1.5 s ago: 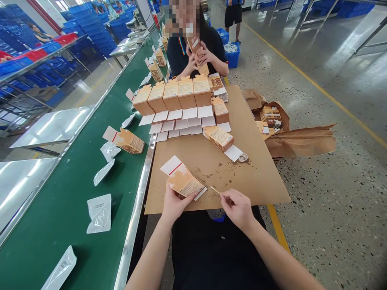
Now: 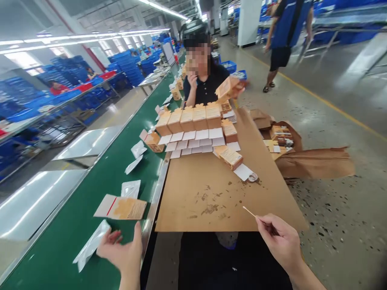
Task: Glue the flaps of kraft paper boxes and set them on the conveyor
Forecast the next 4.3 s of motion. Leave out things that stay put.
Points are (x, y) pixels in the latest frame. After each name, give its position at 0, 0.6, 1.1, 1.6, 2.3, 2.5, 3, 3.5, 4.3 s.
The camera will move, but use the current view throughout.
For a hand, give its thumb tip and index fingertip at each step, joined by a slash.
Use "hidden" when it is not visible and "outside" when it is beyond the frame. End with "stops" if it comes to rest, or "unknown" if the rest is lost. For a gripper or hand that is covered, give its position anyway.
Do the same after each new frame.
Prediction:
cotton swab: (250, 212) (271, 223) (268, 224) (259, 190) (258, 177) (228, 206) (221, 214) (234, 220) hidden
kraft paper box: (230, 157) (228, 158) (198, 189) (201, 190) (191, 192) (191, 191) (194, 195) (198, 207) (121, 210)
left hand: (146, 216)/(120, 221) (223, 160)/(234, 155) (179, 190)/(207, 187) (201, 194)/(195, 184) (198, 199)/(185, 191) (198, 200)/(188, 193) (204, 207)/(191, 195) (208, 215)/(189, 203) (148, 204)/(125, 210)
right hand: (257, 217)/(257, 226) (282, 233)/(277, 241) (279, 232)/(275, 241) (265, 194)/(264, 204) (261, 180)/(262, 186) (237, 209)/(235, 217) (229, 220)/(227, 229) (241, 226)/(239, 235) unknown

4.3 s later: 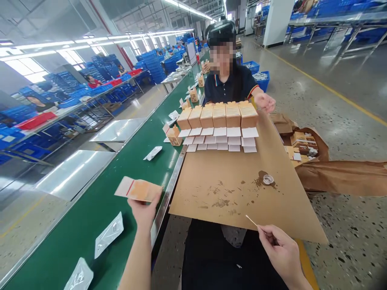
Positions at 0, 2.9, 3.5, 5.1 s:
kraft paper box: (142, 190) (180, 123) stops
kraft paper box: (184, 118) (182, 124) (172, 137) (168, 148)
kraft paper box: (195, 117) (195, 126) (187, 136) (183, 146)
stack of kraft paper boxes: (220, 126) (217, 135) (211, 148) (210, 158)
left hand: (162, 190)/(142, 193) (176, 137)/(184, 138) (168, 151)/(176, 150) (153, 150)/(162, 150)

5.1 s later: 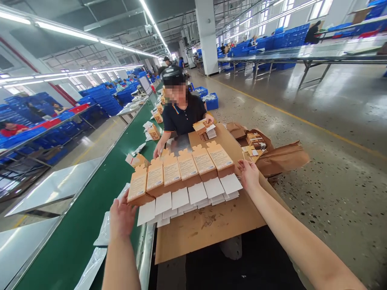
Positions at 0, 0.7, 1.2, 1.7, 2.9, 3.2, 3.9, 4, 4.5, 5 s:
cotton swab: hidden (272, 194) (240, 180) (248, 177) (220, 226) (226, 227) (235, 223) (232, 222) (244, 221) (246, 222)
kraft paper box: (138, 185) (152, 213) (167, 247) (168, 239) hidden hidden (137, 269) outside (141, 187) (141, 187)
kraft paper box: hidden (148, 195) (148, 195) (148, 195) (148, 195) (148, 195) (148, 195) (148, 195) (148, 195) (147, 187)
stack of kraft paper boxes: (184, 180) (195, 177) stops
right hand: (241, 155)/(245, 163) (280, 196)/(272, 203) (243, 179)/(244, 185) (251, 179)/(257, 185) (225, 229)/(229, 238) (230, 229)/(234, 238) (237, 225)/(244, 231) (236, 225)/(243, 230) (248, 222)/(254, 229) (252, 225)/(255, 232)

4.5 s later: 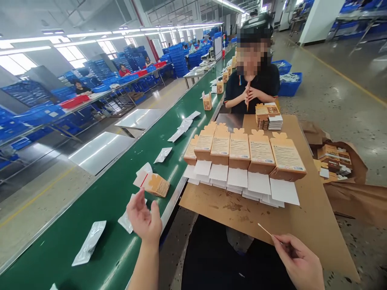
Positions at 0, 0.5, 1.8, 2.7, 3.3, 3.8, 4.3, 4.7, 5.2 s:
cotton swab: (265, 230) (269, 233) (232, 219) (246, 234) (311, 230) (291, 191) (292, 193) (252, 223) (214, 209)
kraft paper box: (191, 151) (191, 147) (197, 197) (187, 201) (171, 181) stops
kraft paper box: hidden hidden hidden hidden hidden hidden (178, 169) (176, 187) (186, 193)
left hand: (155, 197)/(138, 191) (188, 147)/(187, 152) (200, 206)/(185, 195) (187, 203)/(166, 197) (163, 199)/(155, 196) unknown
right hand: (271, 235)/(272, 244) (276, 241)/(274, 249) (239, 224)/(238, 234) (256, 240)/(255, 254) (316, 236)/(317, 243) (300, 198)/(298, 203) (300, 199)/(301, 208) (258, 231)/(256, 240) (219, 212)/(222, 222)

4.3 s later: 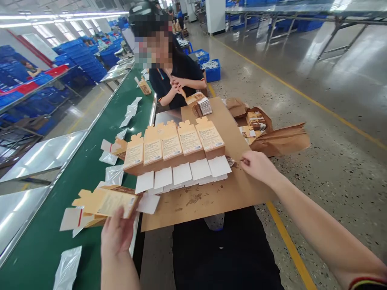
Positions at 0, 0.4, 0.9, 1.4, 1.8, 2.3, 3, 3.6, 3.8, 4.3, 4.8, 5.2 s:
cotton swab: (236, 160) (217, 202) (187, 209) (199, 206) (205, 208) (213, 208) (235, 200) (253, 165) (235, 161) (239, 161) (239, 159) (201, 206)
kraft paper box: (112, 201) (113, 225) (135, 221) (153, 217) (157, 215) (97, 243) (111, 187) stops
kraft paper box: (134, 154) (134, 154) (134, 154) (134, 154) (134, 154) (134, 154) (134, 154) (115, 159) (86, 200) (147, 213) (151, 212) (156, 211)
left hand: (127, 202)/(122, 194) (140, 218)/(125, 210) (161, 214)/(149, 210) (176, 213)/(156, 214) (177, 212)/(155, 212) (140, 220)/(114, 235) (110, 232)/(83, 245) (107, 170)/(115, 163) (98, 206)/(98, 191) (164, 213)/(150, 203) (168, 210)/(152, 202) (170, 210)/(155, 206)
right hand: (242, 162)/(245, 168) (222, 205)/(224, 213) (192, 209)/(196, 216) (205, 207)/(208, 216) (209, 209)/(215, 219) (218, 208)/(221, 217) (241, 203)/(242, 209) (257, 170)/(255, 174) (241, 163)/(240, 168) (243, 162)/(244, 167) (242, 159)/(245, 166) (209, 208)/(212, 217)

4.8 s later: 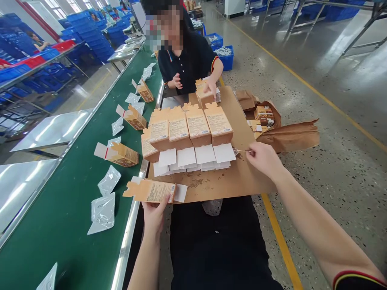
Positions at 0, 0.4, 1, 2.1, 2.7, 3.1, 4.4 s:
cotton swab: (242, 151) (200, 191) (205, 187) (208, 190) (208, 190) (218, 188) (257, 177)
kraft paper box: (152, 191) (158, 191) (168, 193) (165, 201) (169, 189) hidden (112, 178)
left hand: (169, 191)/(153, 183) (171, 191)/(156, 187) (183, 194)/(160, 193) (180, 194)/(167, 192) (181, 195)/(161, 189) unknown
right hand: (246, 151)/(248, 159) (208, 194)/(210, 202) (209, 189)/(212, 197) (213, 192)/(215, 200) (213, 191)/(214, 199) (223, 189)/(226, 196) (259, 179)/(260, 183)

